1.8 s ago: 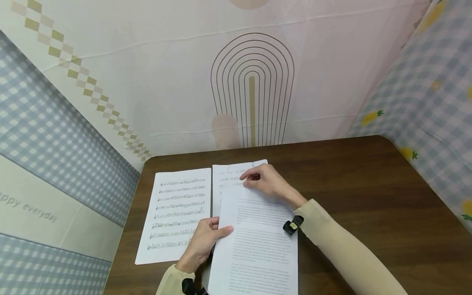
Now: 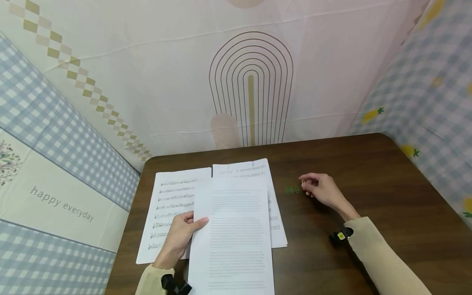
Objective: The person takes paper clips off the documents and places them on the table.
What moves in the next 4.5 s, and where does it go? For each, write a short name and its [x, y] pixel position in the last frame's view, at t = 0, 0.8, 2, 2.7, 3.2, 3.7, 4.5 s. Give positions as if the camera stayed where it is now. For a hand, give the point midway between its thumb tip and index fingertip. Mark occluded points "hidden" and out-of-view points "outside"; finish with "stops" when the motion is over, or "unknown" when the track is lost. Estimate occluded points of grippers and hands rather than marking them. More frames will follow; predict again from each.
small-print document: [231, 238] [201, 222] [174, 212] stops
large-print document: [249, 173] [249, 173] [249, 173] [249, 173] [249, 173] [247, 205] [250, 203]
left hand: [209, 216] [178, 207] [155, 196] [156, 197] [157, 199] [156, 198] [187, 193]
right hand: [302, 182] [302, 187] [302, 184] [275, 196] [271, 195] [270, 197] [273, 194]

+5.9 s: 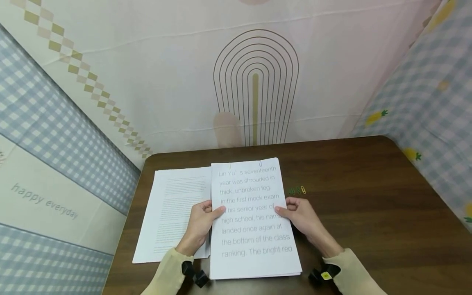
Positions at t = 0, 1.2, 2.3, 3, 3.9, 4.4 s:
large-print document: [251, 216] [255, 227] stops
blue paper clip: [260, 164] [269, 172] [279, 173] [306, 179] [307, 188] [307, 188]
yellow paper clip: [229, 166] [238, 174] stops
left hand: [226, 204] [231, 213] stops
right hand: [277, 208] [269, 173] [281, 170] [307, 173] [309, 186] [307, 186]

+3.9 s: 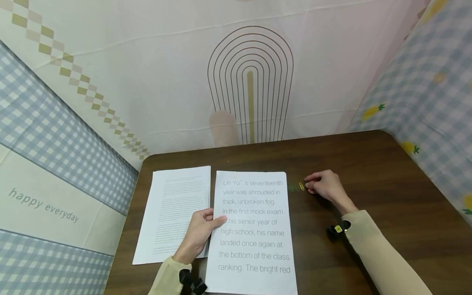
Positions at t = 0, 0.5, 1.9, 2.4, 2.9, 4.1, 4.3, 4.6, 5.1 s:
large-print document: [251, 228] [252, 228] [259, 230] [258, 230] [259, 231] [260, 235] [261, 235] [259, 235] [254, 231]
yellow paper clip: [236, 175] [236, 175] [245, 177] [244, 177] [244, 178] [248, 179] [250, 176] [259, 175] [280, 171]
left hand: [228, 215] [228, 214] [235, 217] [235, 217] [236, 218] [237, 220] [238, 221] [237, 221] [231, 219]
right hand: [307, 182] [305, 182] [268, 163] [244, 176] [243, 179] [249, 179] [251, 175] [257, 169] [279, 166]

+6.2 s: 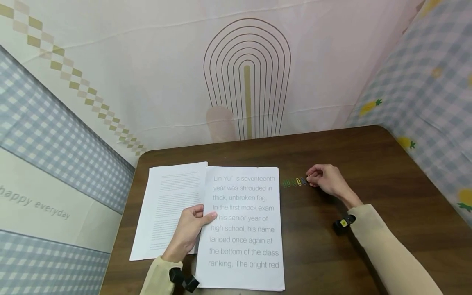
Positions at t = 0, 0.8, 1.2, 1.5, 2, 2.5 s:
large-print document: [241, 224] [238, 221] [236, 220] [233, 218] [224, 217] [213, 215]
left hand: [219, 210] [214, 209] [212, 209] [208, 208] [200, 207] [189, 206]
right hand: [308, 177] [307, 176] [306, 176] [307, 177] [306, 171] [249, 204]

